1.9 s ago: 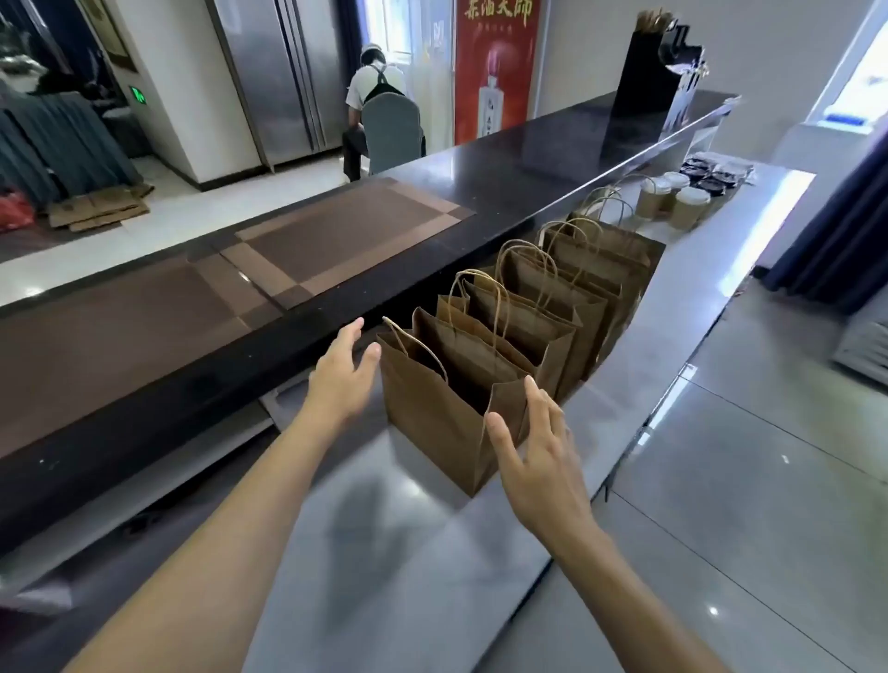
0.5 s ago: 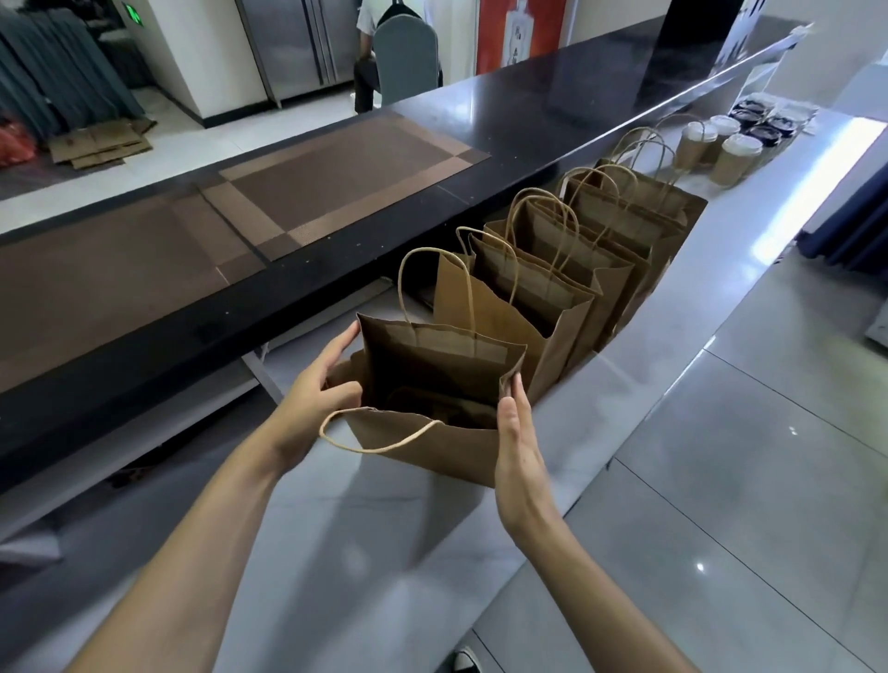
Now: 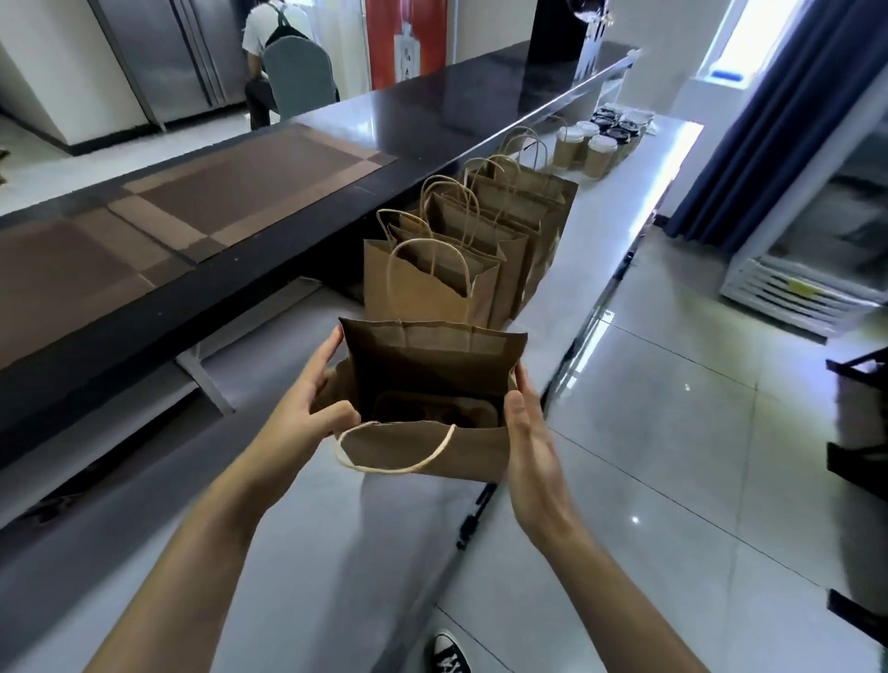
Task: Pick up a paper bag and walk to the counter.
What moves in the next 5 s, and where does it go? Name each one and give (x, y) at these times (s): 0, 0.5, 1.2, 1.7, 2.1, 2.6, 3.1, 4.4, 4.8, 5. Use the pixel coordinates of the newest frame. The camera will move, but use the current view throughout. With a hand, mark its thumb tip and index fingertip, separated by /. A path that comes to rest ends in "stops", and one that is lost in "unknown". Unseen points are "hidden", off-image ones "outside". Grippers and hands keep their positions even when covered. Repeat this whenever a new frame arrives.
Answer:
brown paper bag: (423, 402) (656, 452) (865, 423) (836, 296) (810, 248) (832, 203) (822, 167) (775, 120) (741, 111) (724, 106)
left hand: (363, 411)/(349, 320) (579, 438)/(577, 342) (790, 405)/(779, 319) (775, 295)/(767, 233) (755, 252)/(753, 198) (792, 209)/(780, 166) (792, 174)/(769, 142) (759, 129)/(739, 104) (730, 124)/(702, 105) (713, 121)/(684, 105)
right hand: (516, 394)/(521, 355) (762, 470)/(761, 419) outside outside (877, 252)/(862, 247) (871, 209)/(872, 194) (851, 172)/(851, 160) (787, 120)/(771, 122) (747, 107)/(733, 103) (730, 100)/(714, 96)

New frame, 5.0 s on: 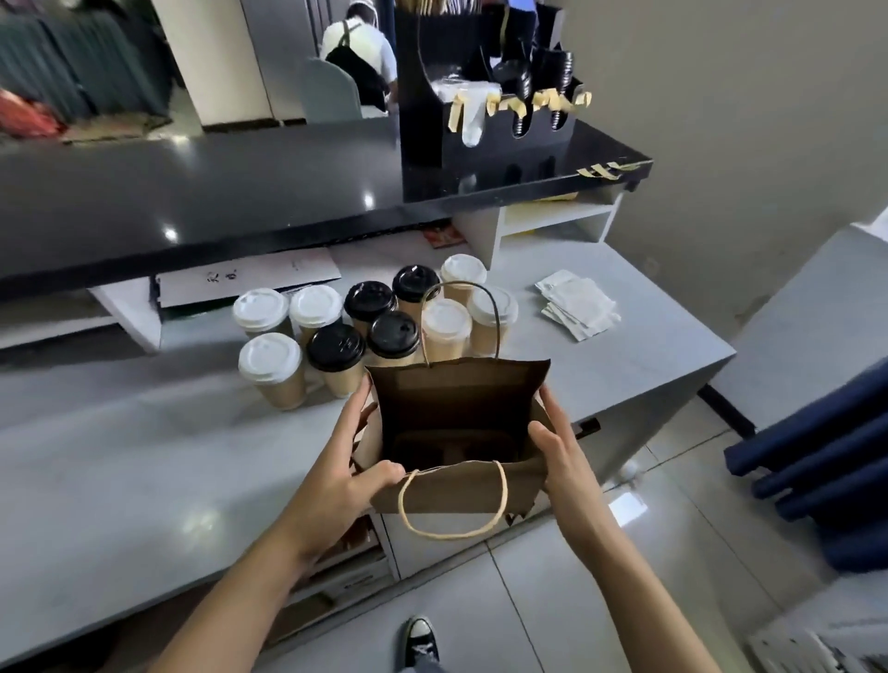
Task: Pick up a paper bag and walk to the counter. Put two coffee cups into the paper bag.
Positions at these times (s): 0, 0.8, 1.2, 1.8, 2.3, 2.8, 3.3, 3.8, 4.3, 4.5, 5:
brown paper bag: (455, 438) (435, 372) (466, 349) (479, 342) (473, 339) stops
white-lidded paper coffee cup: (491, 318) (491, 318) (491, 318) (491, 318) (491, 318) (492, 306) (523, 233) (487, 226) (454, 334) (441, 359) (428, 383)
left hand: (407, 464)/(373, 376) (406, 395)/(355, 332) (440, 368)/(383, 315) (426, 342)/(418, 322) (468, 367)/(420, 327) (471, 372)/(418, 323) (472, 368)/(416, 313) (474, 375)/(407, 299) (474, 383)/(399, 288) stops
right hand: (532, 414)/(539, 371) (503, 339)/(500, 310) (522, 321)/(512, 293) (533, 293)/(512, 288) (497, 325)/(493, 283) (496, 323)/(501, 283) (520, 248)/(537, 197) (518, 238)/(498, 182) (476, 356)/(428, 302) (459, 375)/(413, 332) (442, 397)/(395, 364)

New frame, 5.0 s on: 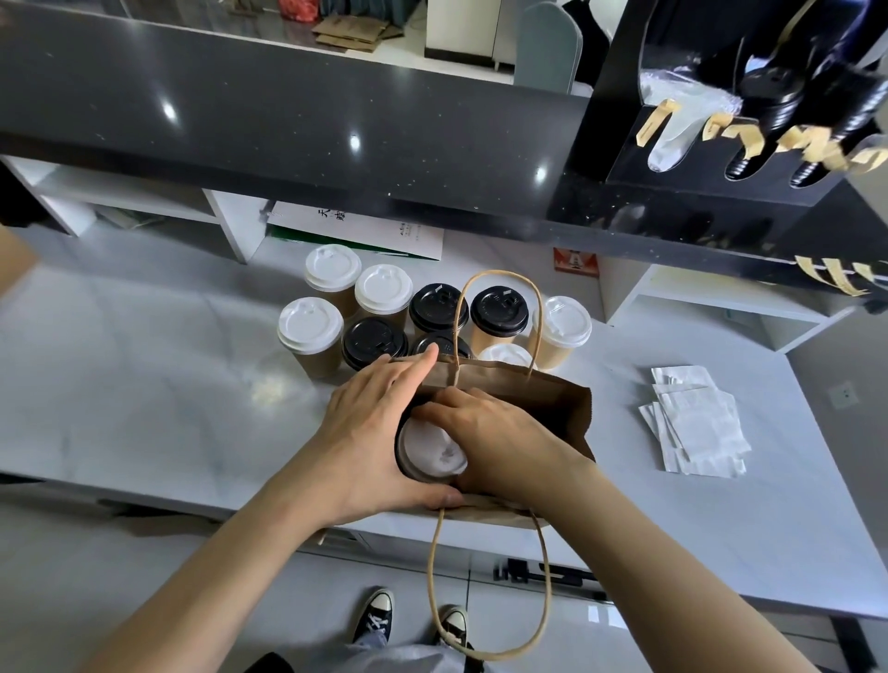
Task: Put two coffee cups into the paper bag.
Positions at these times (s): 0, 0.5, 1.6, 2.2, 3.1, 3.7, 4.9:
white-lidded paper coffee cup: (430, 448) (421, 452) (449, 454) stops
white-lidded paper coffee cup: (562, 330) (562, 330) (562, 330) (562, 328) (587, 337) (649, 322) (520, 452)
left hand: (456, 511)/(436, 343) (455, 507)/(434, 345) (460, 502)/(439, 350) (468, 503)/(451, 352) (475, 496)/(464, 368) (473, 505)/(466, 369) (471, 510)/(464, 372)
right hand: (438, 472)/(407, 407) (429, 467)/(403, 413) (581, 357)/(571, 346) (556, 344)/(580, 302) (576, 346)/(620, 304) (667, 375)/(726, 275) (535, 474)/(513, 411)

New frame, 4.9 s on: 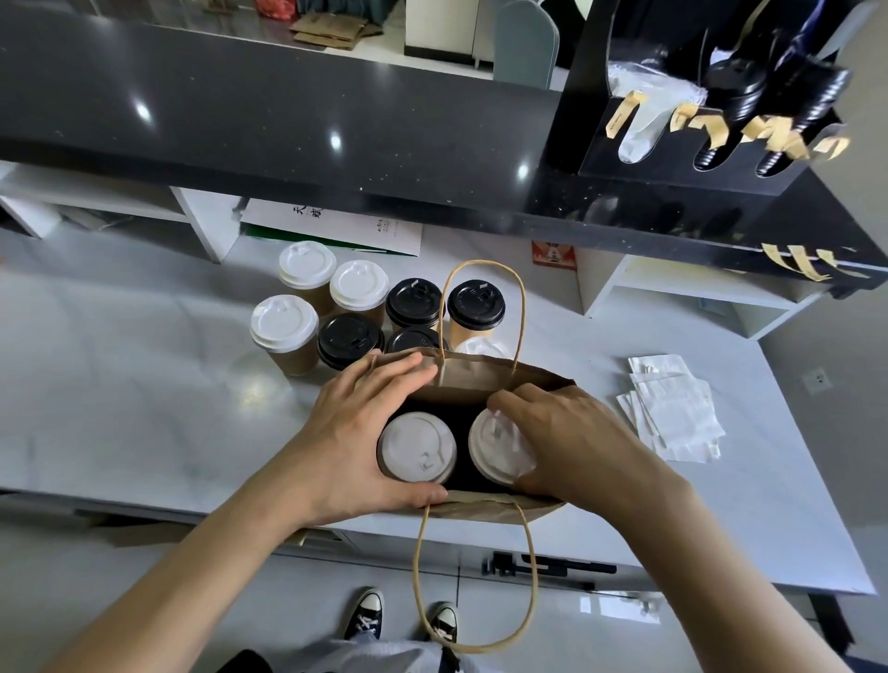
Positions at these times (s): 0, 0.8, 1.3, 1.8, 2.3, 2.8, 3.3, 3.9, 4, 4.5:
brown paper bag: (472, 438) (469, 435) (468, 438) (484, 454) (560, 456) (672, 440) (685, 438) (695, 429) stops
white-lidded paper coffee cup: (502, 445) (493, 460) (506, 457) (569, 462) (569, 462) (569, 462) (569, 462) (569, 462) (569, 462) hidden
left hand: (443, 500)/(436, 364) (443, 501)/(437, 367) (443, 502)/(440, 372) (452, 519)/(464, 385) (540, 525)/(542, 391) (647, 500)/(626, 377) (656, 476)/(628, 372) (657, 426)/(633, 365) (654, 402)/(632, 360) (722, 263)/(717, 232)
right hand: (509, 464)/(487, 402) (506, 431)/(481, 401) (521, 428)/(517, 414) (588, 449)/(579, 416) (661, 446)/(651, 413) (744, 420)/(726, 399) (741, 422)/(726, 393) (754, 404)/(743, 387) (764, 388)/(752, 375) (808, 247)/(818, 235)

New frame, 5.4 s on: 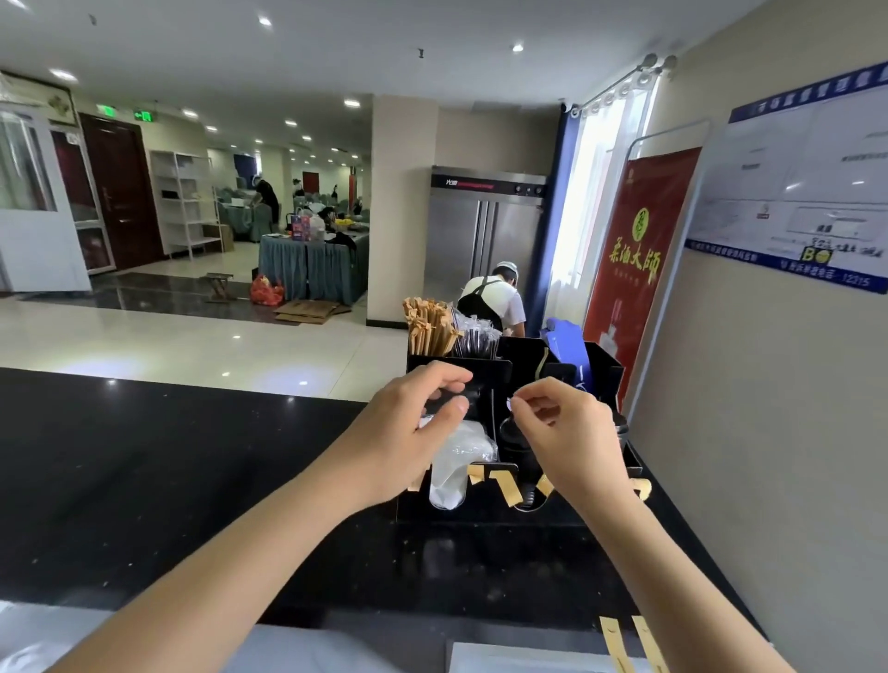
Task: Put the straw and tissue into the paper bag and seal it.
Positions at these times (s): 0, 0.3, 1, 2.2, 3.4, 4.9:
wrapped black straws: hidden hidden hidden (492, 331) (501, 302) (483, 563)
left hand: (459, 399)/(472, 373) (469, 372)/(478, 348) (459, 373)/(465, 352) (458, 372)/(466, 352) (467, 346)/(471, 322) (443, 671)/(457, 641)
right hand: (516, 401)/(513, 403) (509, 358)/(511, 361) (494, 335)/(492, 336) (493, 301)/(508, 314) (530, 252)/(522, 251) (482, 597)/(479, 612)

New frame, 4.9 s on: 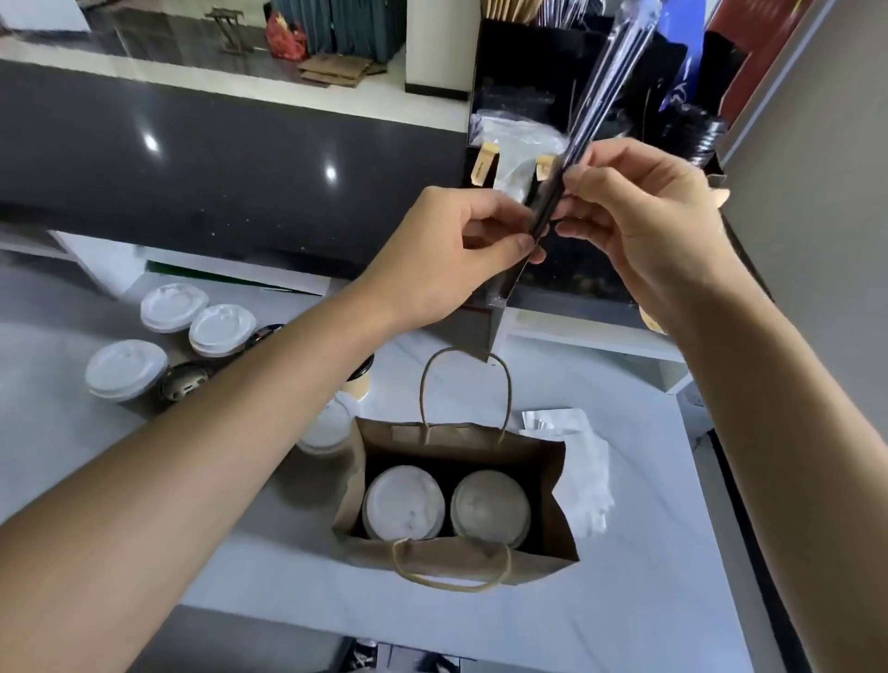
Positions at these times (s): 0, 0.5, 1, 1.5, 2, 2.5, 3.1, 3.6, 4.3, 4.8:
brown paper bag: (455, 502) (455, 502) (455, 502) (447, 492) (445, 484) (449, 481) (458, 486) stops
wrapped black straws: (576, 146) (623, 267) (501, 427) (427, 449) hidden hidden hidden hidden hidden hidden
white tissue packet: (583, 475) (583, 475) (583, 475) (583, 475) (583, 475) (583, 475) (583, 475) (583, 475) (573, 464) (590, 436)
left hand: (522, 244)/(534, 231) (452, 353)/(455, 337) (403, 468)/(393, 459) (408, 525)/(422, 406) (401, 531)/(423, 401) (404, 535)/(423, 408) (415, 533)/(424, 417) (415, 530)/(425, 413) stops
right hand: (566, 187)/(567, 184) (591, 307)/(591, 296) (495, 449)/(492, 440) (464, 459)/(446, 450) (471, 445)/(453, 440) (511, 423)/(504, 418) (556, 468)/(561, 452) (572, 470)/(565, 473) (584, 473)/(582, 457) (615, 430)/(619, 419)

